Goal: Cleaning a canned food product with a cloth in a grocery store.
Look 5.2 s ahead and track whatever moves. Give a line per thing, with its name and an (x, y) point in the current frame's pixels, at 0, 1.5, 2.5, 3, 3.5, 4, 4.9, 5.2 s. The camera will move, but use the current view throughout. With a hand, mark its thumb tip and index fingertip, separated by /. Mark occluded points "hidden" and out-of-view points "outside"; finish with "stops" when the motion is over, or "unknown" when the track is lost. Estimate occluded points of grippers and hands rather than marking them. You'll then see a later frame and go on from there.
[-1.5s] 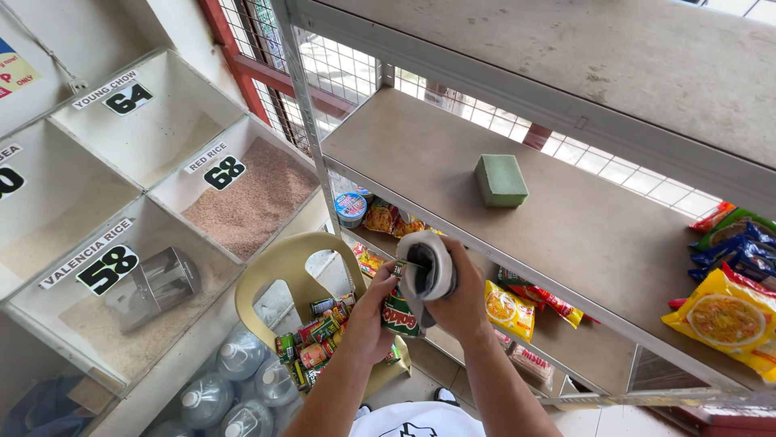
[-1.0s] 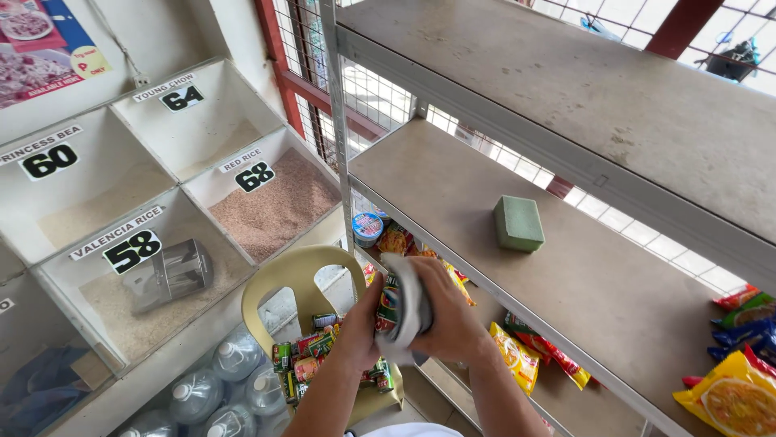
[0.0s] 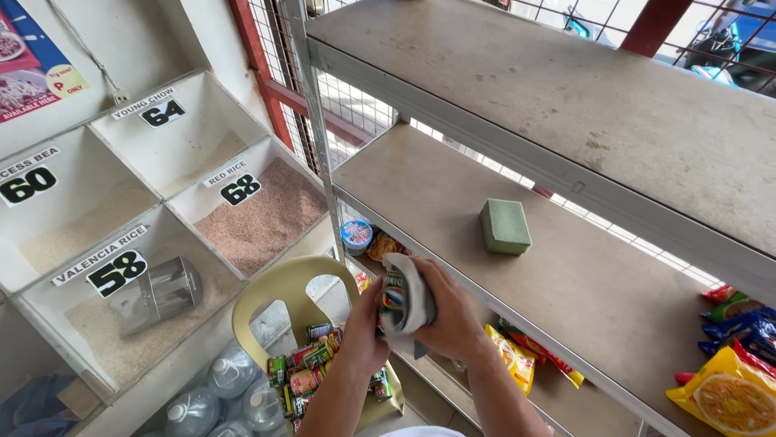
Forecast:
green sardine can: (394, 301) (409, 311) (406, 302) (395, 306) (393, 310) (388, 304) (402, 310) (395, 309)
grey and white cloth: (412, 299) (424, 313) (426, 285) (417, 294) (414, 286) (407, 301) (424, 300) (411, 296)
left hand: (376, 283)/(405, 284) (392, 294)/(413, 279) (391, 283)/(404, 270) (378, 280)/(396, 274) (384, 281)/(390, 271) (367, 268)/(395, 274) (382, 278)/(413, 273) (381, 279)/(398, 269)
right hand: (395, 328)/(402, 262) (405, 348)/(416, 270) (409, 304)/(427, 254) (386, 334)/(410, 263) (400, 302)/(411, 262) (395, 333)/(406, 268) (413, 317)/(429, 268) (406, 311)/(413, 266)

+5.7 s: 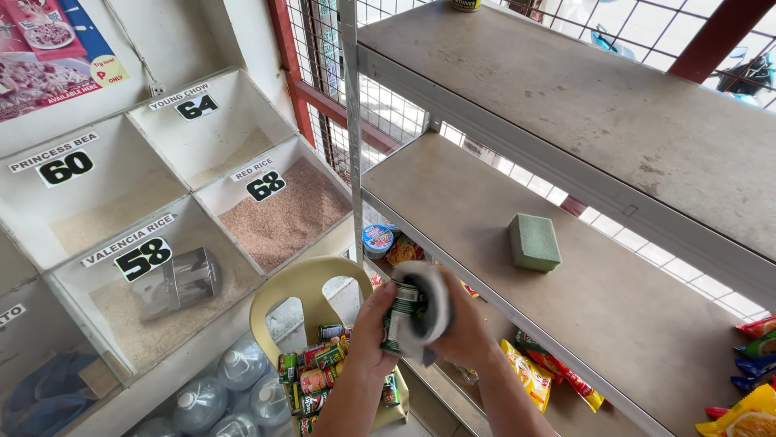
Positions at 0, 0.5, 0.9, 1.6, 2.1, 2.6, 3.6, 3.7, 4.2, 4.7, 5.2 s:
green sardine can: (403, 318) (408, 322) (405, 323) (404, 338) (410, 320) (405, 322) (418, 311) (417, 309) (424, 310) (432, 319) (431, 332)
grey and white cloth: (426, 308) (428, 313) (425, 323) (426, 307) (481, 300) (435, 306) (444, 312) (443, 312) (450, 310) (467, 317) (459, 310)
left hand: (389, 290)/(406, 287) (394, 289)/(416, 294) (388, 293)/(406, 297) (398, 305)/(399, 288) (388, 285)/(425, 271) (401, 296)/(404, 274) (400, 304)/(407, 277) (391, 300)/(403, 275) (419, 324)/(426, 284) (451, 365)/(422, 276) (437, 358)/(438, 288)
right hand: (415, 335)/(420, 274) (423, 333)/(419, 277) (418, 369)/(419, 279) (427, 327)/(434, 269) (479, 304)/(488, 290) (422, 322)/(433, 285) (401, 333)/(436, 277) (401, 341)/(435, 279) (427, 308)/(443, 284) (443, 330)/(452, 283) (438, 320)/(447, 289)

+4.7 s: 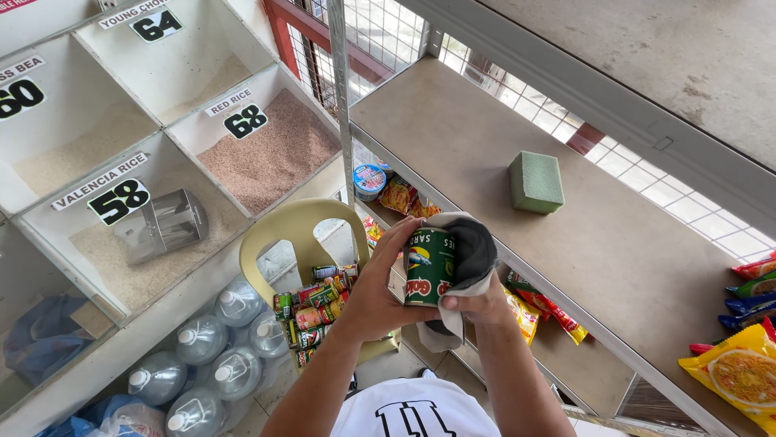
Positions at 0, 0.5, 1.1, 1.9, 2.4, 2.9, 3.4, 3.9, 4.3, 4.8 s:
grey and white cloth: (466, 265) (457, 257) (465, 253) (468, 254) (466, 259) (463, 256) (466, 254) (478, 245) (459, 264) (448, 276)
left hand: (447, 314)/(418, 222) (432, 305)/(436, 235) (431, 309)/(433, 232) (443, 307)/(430, 223) (437, 307)/(433, 231) (415, 311)/(432, 231) (419, 303)/(437, 229) (416, 307)/(418, 220) (419, 303)/(419, 219) (407, 304)/(436, 234)
right hand: (439, 278)/(450, 229) (434, 268)/(444, 235) (447, 250)/(450, 235) (437, 248)/(448, 239) (449, 253)/(452, 241) (443, 245)/(447, 242) (439, 261)/(457, 239) (482, 215)/(479, 219) (428, 304)/(441, 242) (417, 304)/(435, 235)

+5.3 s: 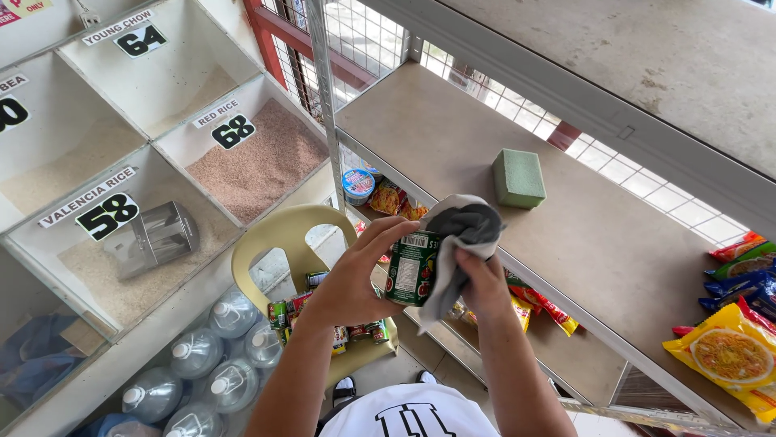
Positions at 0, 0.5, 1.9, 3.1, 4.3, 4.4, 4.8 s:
green sardine can: (413, 267) (405, 272) (398, 264) (405, 281) (399, 252) (400, 248) (384, 240)
grey and white cloth: (461, 245) (437, 260) (419, 261) (459, 244) (432, 238) (437, 235) (404, 259)
left hand: (404, 301)/(416, 224) (402, 308)/(411, 230) (390, 298)/(399, 225) (406, 319)/(401, 234) (411, 284)/(397, 212) (412, 281)/(395, 208) (395, 266)/(378, 200)
right hand: (459, 251)/(456, 233) (418, 274)/(429, 228) (395, 300)/(419, 208) (465, 219)/(461, 218) (410, 222)/(418, 208) (426, 219)/(442, 200) (394, 267)/(390, 212)

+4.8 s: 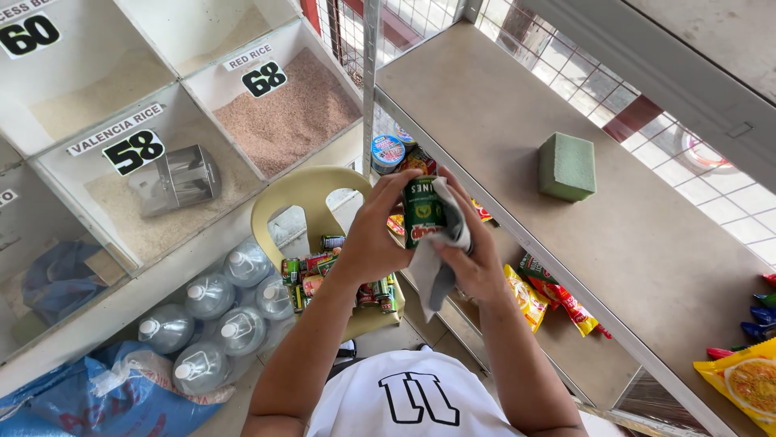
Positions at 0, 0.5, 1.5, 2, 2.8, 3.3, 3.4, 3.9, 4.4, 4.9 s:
green sardine can: (424, 215) (430, 231) (438, 244) (433, 242) (436, 248) (433, 240) (437, 240) (433, 252) (436, 250) (431, 239)
grey and white cloth: (444, 238) (450, 236) (478, 223) (469, 240) (471, 240) (485, 240) (463, 249) (474, 232) (490, 219) (452, 245)
left hand: (431, 244)/(424, 171) (440, 279)/(437, 190) (443, 283)/(437, 180) (431, 272)/(447, 198) (443, 282)/(444, 197) (428, 271)/(434, 192) (424, 271)/(440, 196) (420, 277)/(450, 208) (429, 277)/(445, 203) (427, 273)/(435, 198)
right hand: (431, 246)/(436, 186) (433, 245)/(447, 186) (467, 210)/(469, 201) (448, 241)/(460, 207) (448, 243)/(455, 208) (476, 265)/(469, 203) (428, 301)/(451, 204) (451, 239)/(463, 200) (485, 195)/(486, 192) (422, 285)/(456, 195)

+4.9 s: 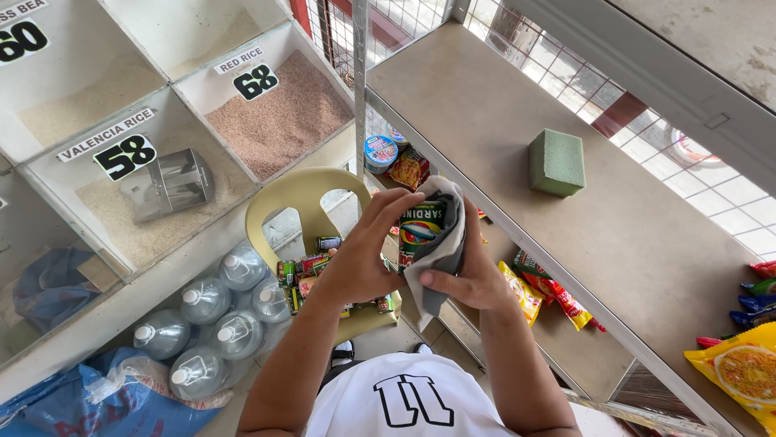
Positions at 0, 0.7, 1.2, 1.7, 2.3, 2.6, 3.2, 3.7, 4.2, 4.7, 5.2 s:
green sardine can: (422, 234) (431, 246) (433, 245) (424, 253) (424, 254) (431, 246) (422, 245) (419, 249) (415, 254) (424, 250) (415, 242)
grey and white cloth: (443, 240) (452, 241) (479, 232) (462, 226) (452, 237) (473, 229) (449, 252) (446, 249) (448, 241) (462, 245) (459, 247)
left hand: (419, 269)/(424, 193) (416, 273)/(436, 209) (428, 281)/(427, 198) (420, 286)/(437, 209) (410, 278)/(440, 213) (417, 279)/(417, 185) (420, 283)/(429, 198) (414, 278)/(430, 209) (411, 280)/(435, 211) (427, 285)/(432, 194) (419, 283)/(409, 195)
right hand: (415, 281)/(445, 190) (420, 267)/(444, 192) (494, 186)/(469, 193) (441, 228)/(455, 191) (421, 255)/(441, 190) (466, 213)/(457, 202) (423, 281)/(440, 205) (415, 268)/(428, 211) (426, 250)/(436, 208) (449, 220)/(437, 207) (448, 257)/(451, 242)

